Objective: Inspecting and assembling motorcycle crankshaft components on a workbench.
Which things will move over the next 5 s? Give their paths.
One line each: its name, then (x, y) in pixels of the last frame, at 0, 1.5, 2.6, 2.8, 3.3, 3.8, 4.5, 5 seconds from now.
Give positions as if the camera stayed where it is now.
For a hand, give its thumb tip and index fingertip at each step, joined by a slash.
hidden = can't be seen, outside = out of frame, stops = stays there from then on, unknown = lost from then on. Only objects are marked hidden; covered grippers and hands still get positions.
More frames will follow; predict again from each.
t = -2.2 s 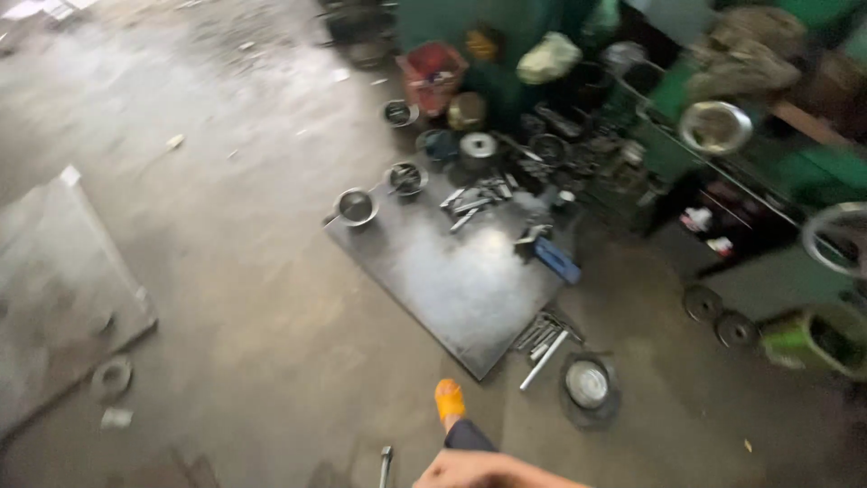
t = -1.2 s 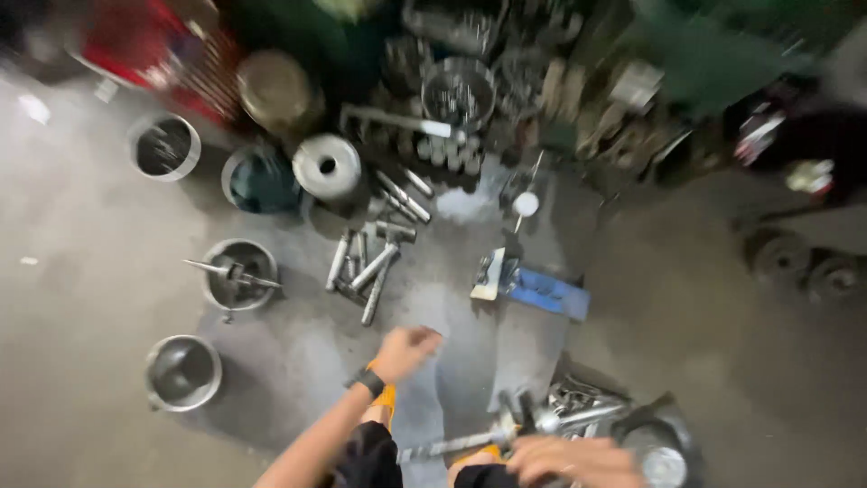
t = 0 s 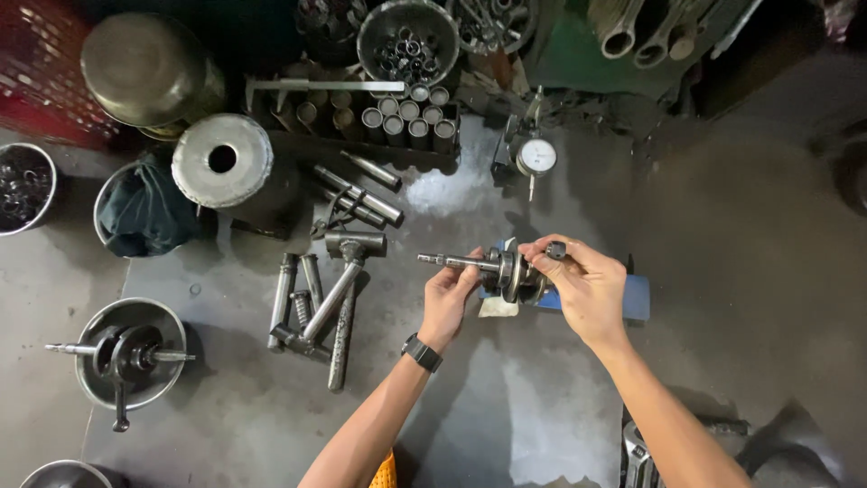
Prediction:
steel crankshaft with connecting rod: (509, 271) (511, 271) (519, 268) (516, 272) (511, 295) (325, 259) (154, 168) (209, 151)
left hand: (472, 269)/(479, 257) (501, 286)/(485, 254) (488, 319)/(471, 289) (457, 358)/(453, 343) (416, 374)/(419, 368) (348, 379)/(361, 371) (299, 366)/(306, 359) (398, 288)/(397, 279)
right hand: (540, 256)/(538, 245) (531, 271)/(538, 251) (537, 250)/(543, 232) (529, 270)/(533, 254) (529, 288)/(532, 275) (341, 218)/(355, 201) (151, 148)/(159, 133) unknown

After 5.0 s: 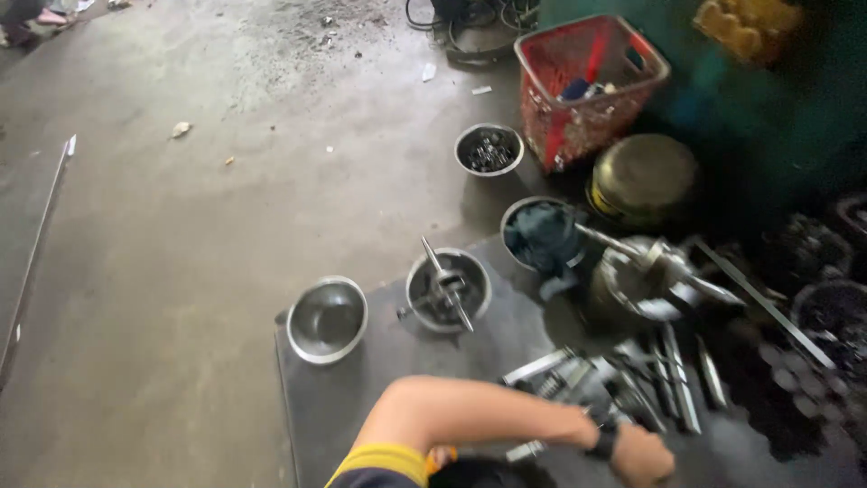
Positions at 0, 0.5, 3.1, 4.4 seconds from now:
blue truing stand: hidden outside hidden (782, 449)
left hand: (647, 481)/(651, 472) outside (482, 357)/(488, 348) (625, 255)/(638, 240)

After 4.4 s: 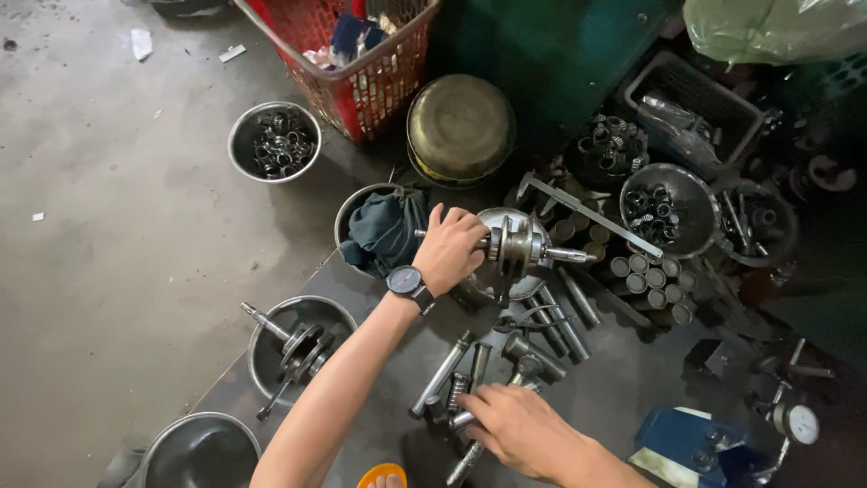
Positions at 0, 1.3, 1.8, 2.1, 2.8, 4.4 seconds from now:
steel crankshaft with dark webs: (305, 352) (305, 352) (305, 352) (305, 352) (306, 354) (174, 469)
left hand: (479, 255)/(485, 233) (466, 256)/(468, 235) (401, 263)/(394, 242) (365, 459)/(355, 440) outside (215, 440)/(185, 418)
right hand: (475, 434)/(463, 400) (483, 449)/(470, 414) (481, 443)/(470, 413) (434, 427)/(414, 409) (282, 401)/(282, 399) outside

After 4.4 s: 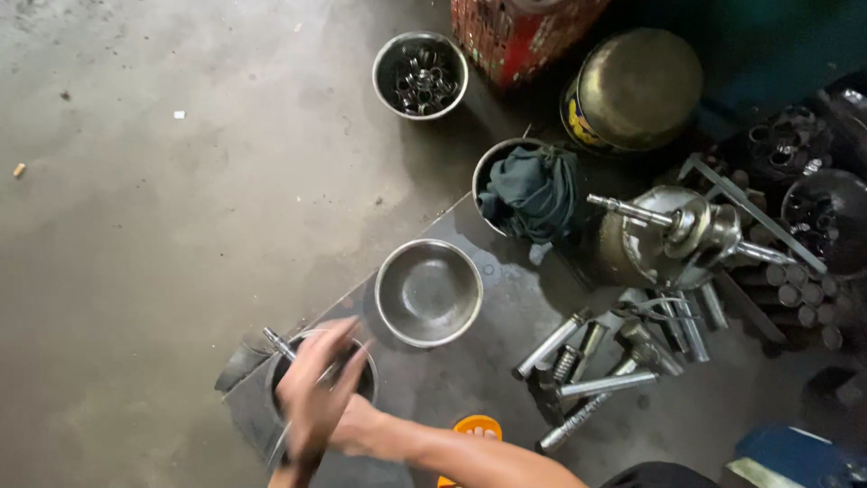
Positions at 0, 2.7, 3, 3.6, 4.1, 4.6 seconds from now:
steel crankshaft with connecting rod: (698, 230) (705, 237) (659, 227) (667, 226) (660, 222) (649, 219)
steel crankshaft with dark webs: (309, 375) hidden hidden hidden (450, 446) hidden
steel bearing puller with side handle: hidden hidden hidden (827, 250) (842, 263) (809, 291)
left hand: (363, 359)/(344, 334) (815, 311)/(815, 290) (676, 235)/(676, 220) (652, 228)/(666, 208) (788, 263)/(812, 227) (743, 268)/(767, 257)

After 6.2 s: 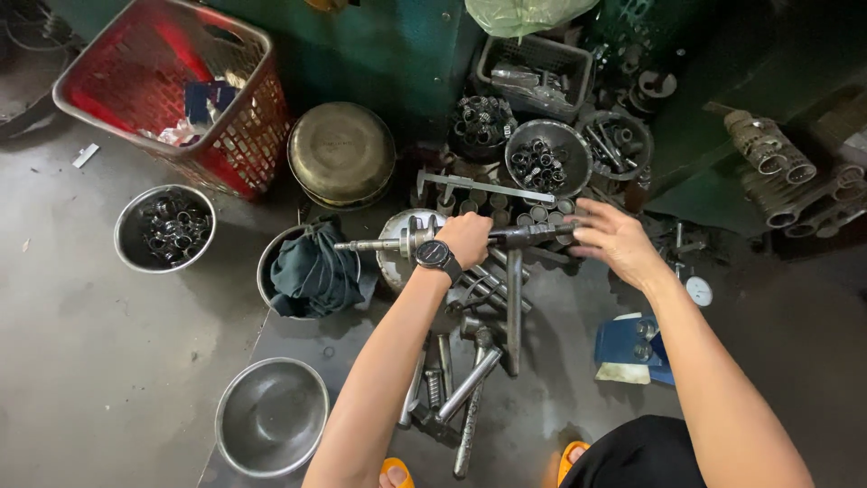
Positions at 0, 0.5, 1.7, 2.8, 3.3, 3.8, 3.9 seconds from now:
left hand: (479, 246)/(480, 237) (478, 249)/(478, 237) (537, 246)/(538, 238) (533, 244)/(532, 244) (535, 242)/(533, 241) (536, 233)/(538, 222) (534, 239)/(531, 222)
right hand: (580, 236)/(574, 207) (573, 227)/(572, 249) (573, 247)/(567, 235) (568, 246)/(566, 235) (568, 248)/(566, 226) (563, 236)/(564, 211) (566, 239)/(571, 212)

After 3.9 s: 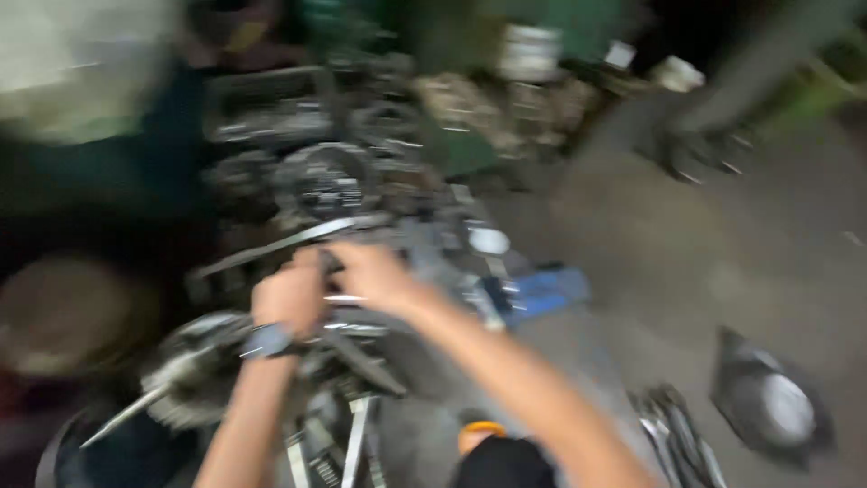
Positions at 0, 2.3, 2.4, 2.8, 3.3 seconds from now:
steel crankshaft with connecting rod: (203, 366) (246, 350) (241, 357) (223, 363) (215, 368)
steel bearing puller with side handle: (295, 289) (317, 288) (313, 293) (304, 299) (299, 300)
adjustable wrench: hidden hidden hidden (367, 288) (353, 273)
left hand: (318, 288)/(307, 274) (333, 274)/(338, 268) (332, 275)/(338, 274) (325, 282)/(328, 282) (320, 280)/(317, 276)

